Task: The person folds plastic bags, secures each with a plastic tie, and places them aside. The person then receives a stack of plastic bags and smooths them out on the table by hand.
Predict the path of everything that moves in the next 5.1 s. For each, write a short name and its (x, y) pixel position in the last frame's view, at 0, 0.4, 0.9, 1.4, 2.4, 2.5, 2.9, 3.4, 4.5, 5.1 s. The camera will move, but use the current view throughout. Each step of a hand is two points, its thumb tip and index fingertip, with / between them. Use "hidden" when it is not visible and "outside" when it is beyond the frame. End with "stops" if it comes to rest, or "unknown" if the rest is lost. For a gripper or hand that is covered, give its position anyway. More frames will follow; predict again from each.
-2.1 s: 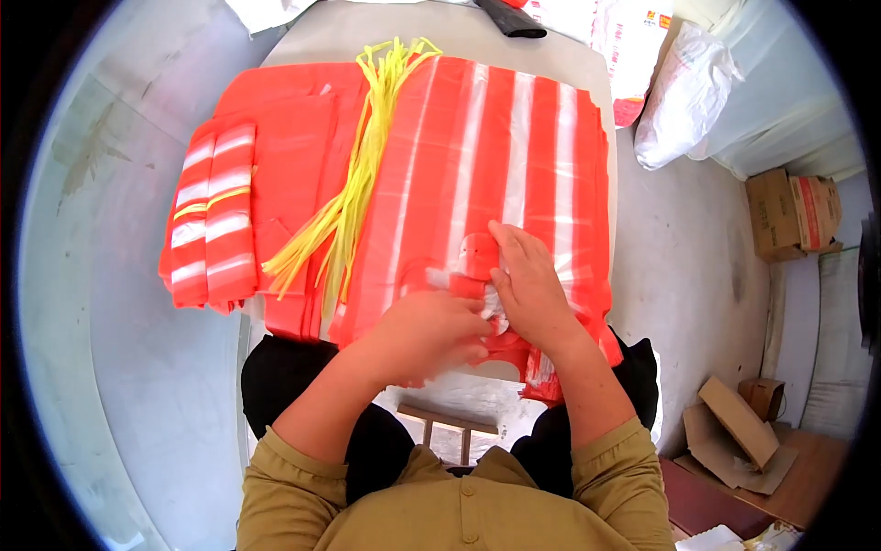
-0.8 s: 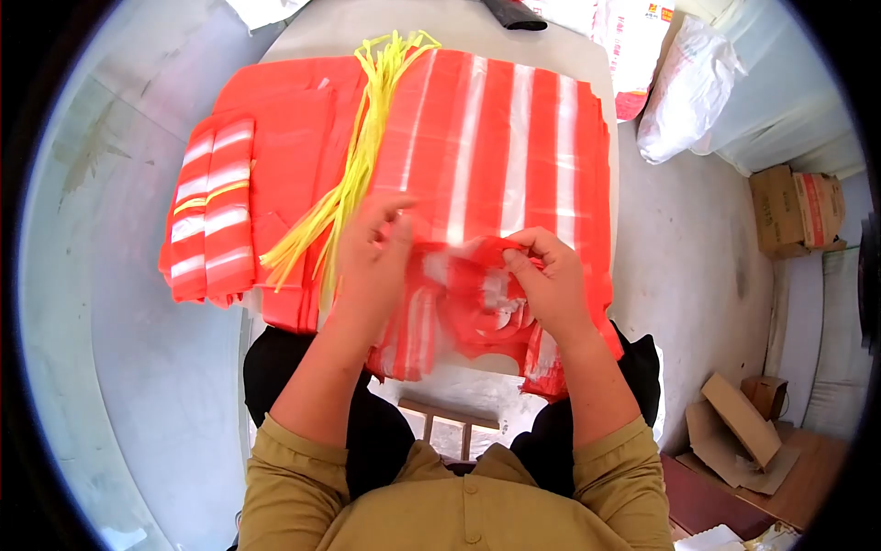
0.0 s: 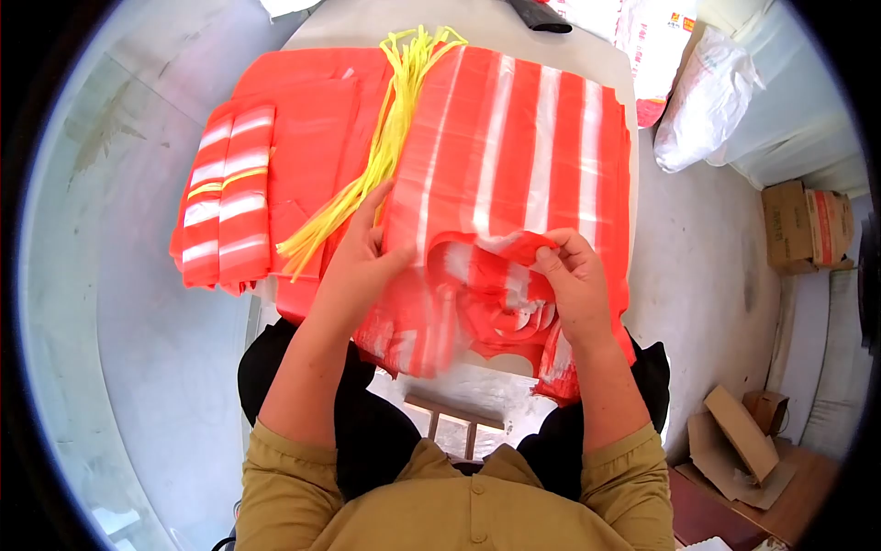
red and white striped plastic bags: (501, 190) (496, 198) (498, 202) (505, 194) (508, 190) (508, 189) (511, 190) (521, 193) (528, 200) (530, 201)
left hand: (413, 247)/(398, 193) (369, 275)/(381, 246) (381, 291)/(395, 280) (474, 217)/(480, 217) (470, 274)/(482, 263) (474, 274)/(479, 263) (483, 269)/(483, 256) (477, 253)/(480, 245) (472, 286)/(480, 276) (471, 276)/(482, 263)
right hand: (538, 249)/(534, 242) (536, 269)/(534, 263) (501, 316)/(497, 299) (507, 273)/(497, 235) (518, 267)/(507, 249) (520, 271)/(508, 251) (547, 265)/(531, 248) (617, 252)/(613, 226) (610, 334)/(582, 321) (613, 372)/(588, 349)

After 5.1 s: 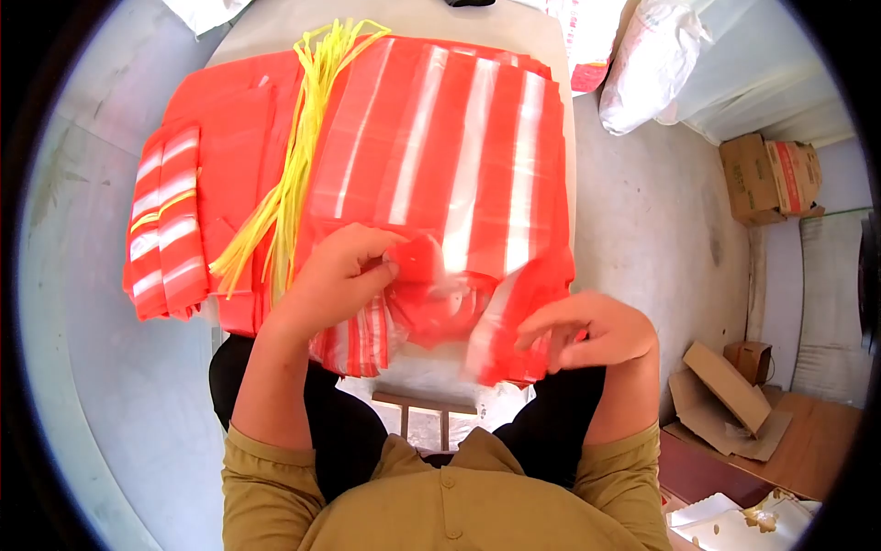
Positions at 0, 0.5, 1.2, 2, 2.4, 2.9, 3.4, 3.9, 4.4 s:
left hand: (391, 269)/(400, 254) (391, 269)/(402, 253) (384, 291)/(391, 277) (391, 268)/(392, 254) (388, 274)/(401, 247) (391, 268)/(399, 250) (386, 276)/(398, 257) (382, 299)/(391, 287) (382, 300)/(391, 292)
right hand: (555, 353)/(524, 331) (556, 252)/(553, 224) (554, 298)/(523, 270) (574, 253)/(555, 211) (574, 291)/(544, 270) (562, 241)/(564, 205) (547, 261)/(535, 219) (521, 301)/(491, 281) (501, 278)/(461, 253)

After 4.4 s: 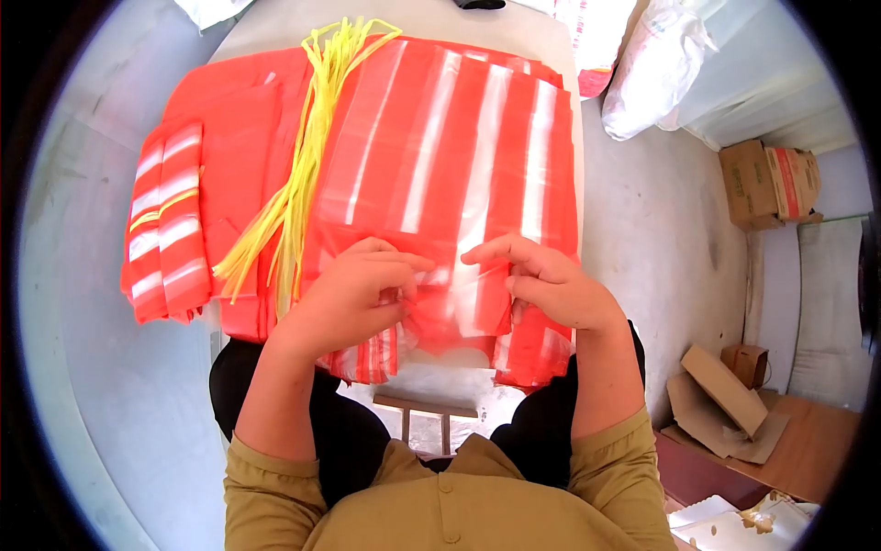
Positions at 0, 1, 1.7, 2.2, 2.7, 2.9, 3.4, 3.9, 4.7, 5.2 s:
red and white striped plastic bags: (449, 179) (445, 179) (448, 180) (449, 177) (450, 176) (452, 174) (452, 172) (451, 167) (457, 197) (459, 189)
left hand: (395, 306)/(405, 299) (395, 314)/(404, 305) (397, 309)/(408, 299) (402, 306)/(415, 293) (421, 264)/(415, 258) (418, 259)/(413, 251) (406, 267)/(421, 237) (390, 261)/(413, 237) (371, 268)/(353, 264) (370, 235)/(353, 242)
right hand: (515, 286)/(475, 260) (481, 233)/(456, 213) (441, 265)/(435, 219) (437, 274)/(433, 210) (455, 258)/(439, 212) (472, 251)/(454, 225) (458, 286)/(442, 254) (463, 273)/(442, 239) (502, 263)/(506, 268) (556, 257)/(555, 228)

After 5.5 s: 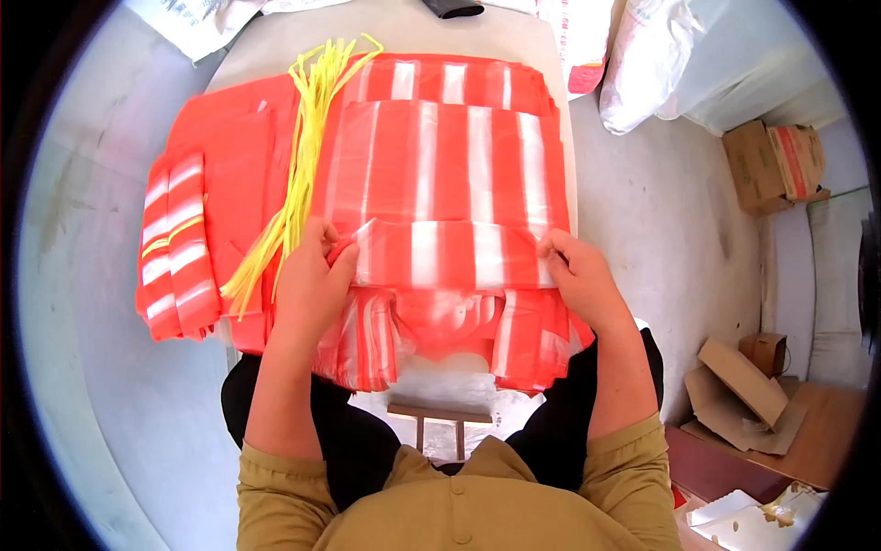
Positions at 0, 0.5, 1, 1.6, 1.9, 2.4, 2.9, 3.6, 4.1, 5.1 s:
red and white striped plastic bags: (446, 197) (449, 199) (450, 202) (443, 228) (443, 227) (446, 231) (447, 224) (457, 246) (458, 239) (462, 232)
left hand: (353, 250)/(335, 240) (338, 284)/(350, 245) (332, 260)/(333, 243) (334, 227)/(329, 230) (334, 228)/(317, 218) (334, 286)/(328, 243) (343, 275)/(356, 246) (355, 233)/(341, 199) (403, 274)/(426, 225) (435, 316)/(422, 267)
right hand: (551, 256)/(543, 252) (545, 287)/(537, 252) (573, 266)/(563, 249) (554, 221)/(557, 208) (548, 216)/(556, 202) (569, 268)/(565, 231) (559, 265)/(540, 241) (567, 219)/(575, 191) (493, 271)/(478, 220) (500, 238)/(508, 194)

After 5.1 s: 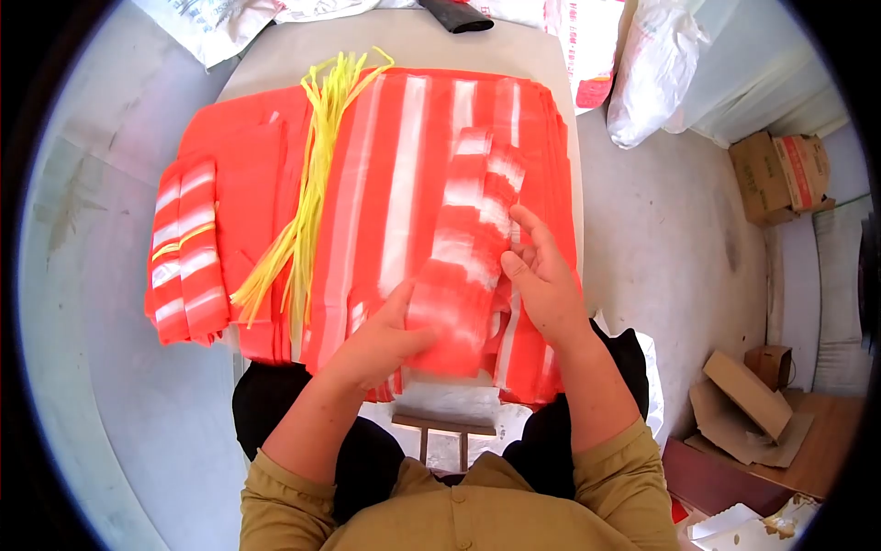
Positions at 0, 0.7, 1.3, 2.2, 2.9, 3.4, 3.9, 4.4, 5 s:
red and white striped plastic bags: (469, 248) (488, 280) (487, 273) (486, 276) (506, 263) (497, 264) (497, 267) (516, 268) (453, 264)
yellow plastic tie: hidden hidden hidden hidden hidden hidden (290, 241) (333, 235) (384, 229)
left hand: (442, 330)/(430, 282) (445, 372)/(439, 283) (441, 365)/(454, 285) (433, 369)/(450, 294) (477, 397)/(503, 322) (321, 262)/(320, 250) (276, 254)/(270, 255) (341, 257)/(334, 237) (444, 278)/(449, 263)
right hand: (506, 255)/(515, 211) (504, 269)/(512, 216) (490, 282)/(486, 233) (528, 238)/(547, 191) (514, 261)/(541, 200) (505, 267)/(527, 198) (508, 266)/(530, 199) (522, 255)/(529, 213) (469, 275)/(517, 205)

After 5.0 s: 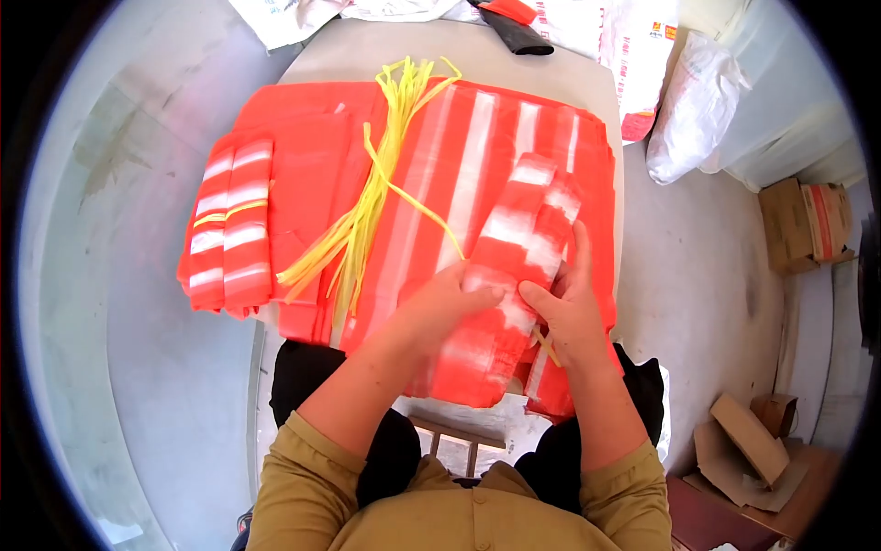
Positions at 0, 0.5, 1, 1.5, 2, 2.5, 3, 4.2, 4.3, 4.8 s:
red and white striped plastic bags: (509, 273) (483, 263) (476, 258) (472, 256) (470, 261) (472, 261) (495, 277) (492, 277) stops
yellow plastic tie: (449, 231) (442, 229) (476, 251) (478, 251) (479, 260) (507, 263) (533, 269) (481, 283) (482, 282) (469, 271)
left hand: (502, 285)/(504, 272) (479, 267)/(480, 249) (477, 265)/(469, 245) (466, 271)/(451, 230) (435, 260)/(433, 237) (451, 271)/(453, 258) (476, 281)/(479, 266) (475, 285)/(474, 280) (472, 280)/(473, 277) (434, 265)/(423, 267)
right hand: (525, 285)/(571, 227) (562, 307)/(552, 280) (604, 268)/(602, 247) (536, 276)/(540, 276) (536, 277)/(541, 289) (550, 263)/(533, 276) (549, 259)/(533, 240) (489, 294)/(491, 277) (491, 293)/(490, 269) (511, 280)/(509, 262)

